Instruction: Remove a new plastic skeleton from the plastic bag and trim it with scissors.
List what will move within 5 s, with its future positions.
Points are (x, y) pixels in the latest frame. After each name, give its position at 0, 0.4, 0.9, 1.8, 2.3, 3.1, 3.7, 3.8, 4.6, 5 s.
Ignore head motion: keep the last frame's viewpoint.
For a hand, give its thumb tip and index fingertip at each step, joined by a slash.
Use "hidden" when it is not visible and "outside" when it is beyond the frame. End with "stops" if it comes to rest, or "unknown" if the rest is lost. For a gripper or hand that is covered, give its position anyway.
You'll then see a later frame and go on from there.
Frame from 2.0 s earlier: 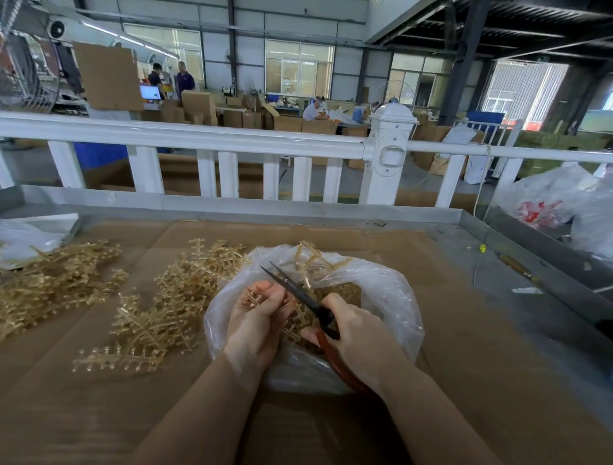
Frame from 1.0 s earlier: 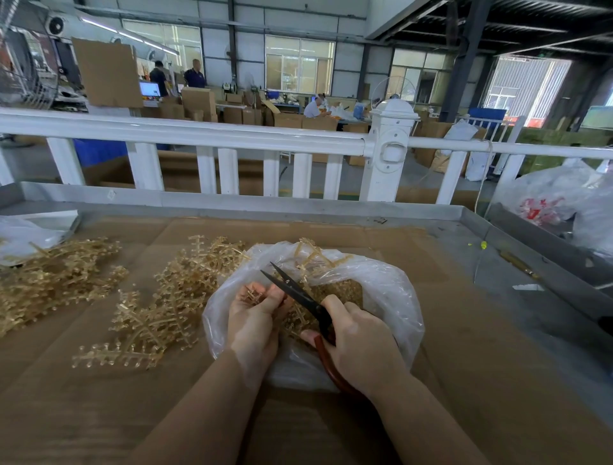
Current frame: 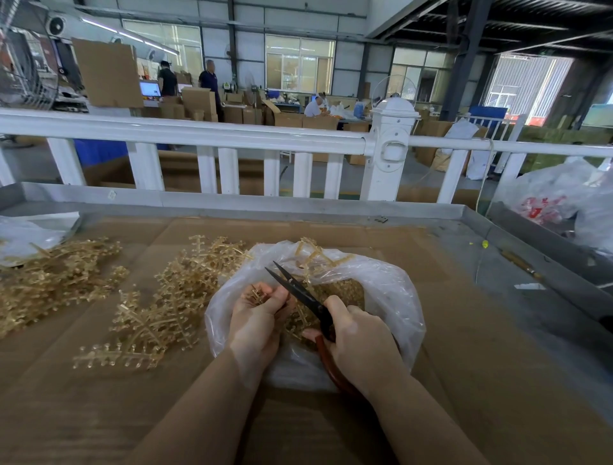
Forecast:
red-handled scissors: (324, 315) (325, 315) (326, 317) (324, 316) (325, 316) (330, 309) (336, 307) stops
gold plastic branch skeleton: (262, 296) (265, 296) (265, 296) (263, 295) (265, 295) (267, 295) (272, 287) (274, 286) (282, 282) (293, 286)
left hand: (286, 294)/(283, 286) (290, 294)/(286, 292) (292, 293)/(281, 294) (289, 294)/(288, 279) (288, 293)/(294, 287) (288, 293)/(292, 289) (297, 301)/(279, 269) (298, 295)/(289, 277) (293, 296)/(278, 289) (302, 303)/(300, 278)
right hand: (301, 324)/(315, 303) (304, 327)/(322, 306) (302, 324)/(317, 302) (298, 329)/(315, 306) (302, 329)/(320, 306) (307, 322)/(322, 305) (317, 321)/(330, 297) (315, 323)/(330, 296) (321, 326)/(333, 298) (321, 325)/(333, 297)

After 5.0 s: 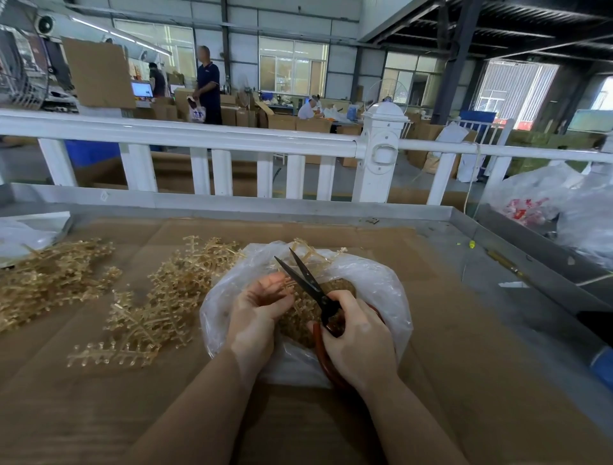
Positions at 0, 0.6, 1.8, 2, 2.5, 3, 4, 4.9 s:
red-handled scissors: (327, 305) (328, 303) (314, 307) (316, 308) (319, 313) stops
gold plastic branch skeleton: (284, 285) (280, 284) (276, 274) (278, 273) (279, 278) (278, 289) (266, 274) (269, 275)
left hand: (294, 301)/(291, 277) (294, 302)/(281, 274) (278, 287)/(274, 271) (280, 289)/(272, 271) (283, 290)/(271, 274) (288, 302)/(290, 284) (278, 294)/(279, 281) (284, 297)/(283, 289)
right hand: (312, 322)/(324, 295) (306, 310)/(316, 291) (291, 322)/(306, 304) (291, 321)/(310, 307) (296, 321)/(312, 303) (296, 326)/(310, 299) (296, 332)/(311, 305) (294, 332)/(312, 309)

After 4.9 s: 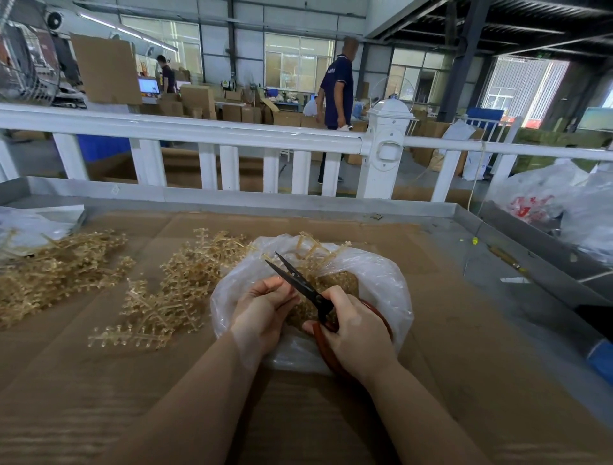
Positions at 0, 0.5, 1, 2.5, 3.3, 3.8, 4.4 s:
gold plastic branch skeleton: (276, 267) (277, 268) (278, 270) (274, 269) (281, 271) (285, 275) (282, 277)
left hand: (290, 287)/(289, 280) (289, 287)/(284, 278) (281, 275)/(289, 275) (280, 285)/(286, 282) (282, 284)/(291, 281) (286, 282)/(294, 280) (287, 285)/(286, 286)
right hand: (300, 321)/(317, 300) (300, 321)/(316, 300) (300, 321)/(316, 299) (302, 320)/(315, 294) (301, 315)/(316, 291) (293, 314)/(312, 294) (293, 309)/(312, 296)

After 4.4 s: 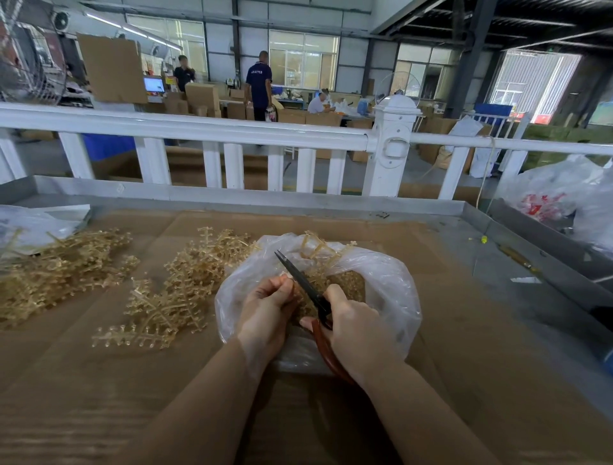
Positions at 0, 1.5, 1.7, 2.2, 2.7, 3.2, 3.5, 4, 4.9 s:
red-handled scissors: (322, 305) (349, 233) (377, 221) (367, 246) (349, 257) (342, 259) (340, 264) (327, 291) (322, 299)
gold plastic branch skeleton: hidden (334, 231) (343, 235) (328, 255) (304, 274) (301, 277) (296, 275) (276, 274) (275, 271)
left hand: (293, 284)/(292, 286) (306, 235)/(322, 243) (300, 243)/(294, 239) (321, 262)/(324, 261) (323, 276)/(327, 278) (334, 286)/(325, 281) (327, 279)/(320, 283) (293, 276)/(290, 276) (284, 279)/(278, 272)
right hand: (299, 309)/(318, 295) (335, 236)/(338, 224) (351, 230)/(363, 211) (340, 251)/(350, 231) (326, 265)/(335, 245) (323, 269)/(330, 252) (316, 263)/(328, 255) (305, 298)/(319, 283) (301, 316)/(314, 292)

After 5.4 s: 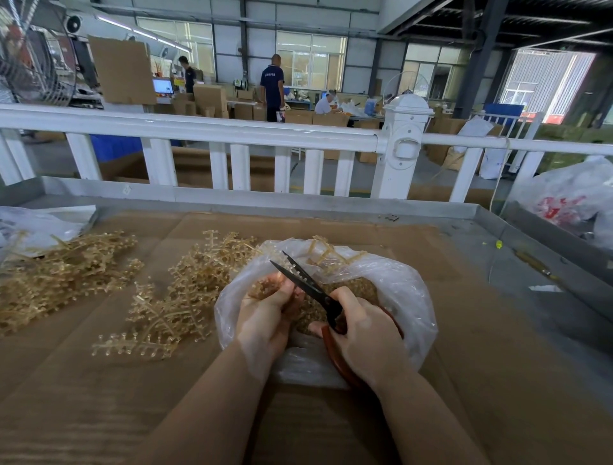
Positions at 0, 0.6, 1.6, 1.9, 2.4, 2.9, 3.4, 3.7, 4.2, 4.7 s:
gold plastic branch skeleton: (284, 279) (282, 278) (282, 276) (281, 277) (285, 278) (286, 278) (293, 287) stops
right hand: (309, 321)/(324, 300) (310, 322)/(325, 294) (306, 315)/(322, 294) (305, 312)/(321, 292) (302, 308)/(319, 290) (300, 304)/(320, 286) (306, 307)/(324, 296) (307, 306)/(324, 288) (310, 307)/(327, 294) (309, 305)/(327, 296)

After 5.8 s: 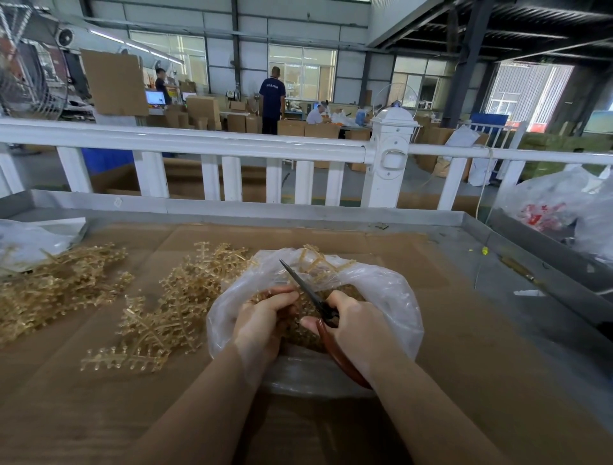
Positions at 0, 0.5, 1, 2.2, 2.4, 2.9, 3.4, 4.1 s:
red-handled scissors: (325, 311) (325, 311) (323, 310) (330, 298) stops
gold plastic branch skeleton: (288, 300) (288, 301) (286, 302) (279, 294) (279, 295) (275, 292) (284, 289) (300, 293)
left hand: (299, 298)/(298, 290) (298, 299)/(297, 291) (300, 301)/(300, 291) (286, 293)/(291, 290) (300, 311)/(296, 293) (299, 310)/(292, 291) (303, 309)/(300, 294) (313, 314)/(314, 304)
right hand: (301, 313)/(316, 299) (301, 313)/(316, 305) (298, 313)/(313, 303) (320, 315)/(332, 280) stops

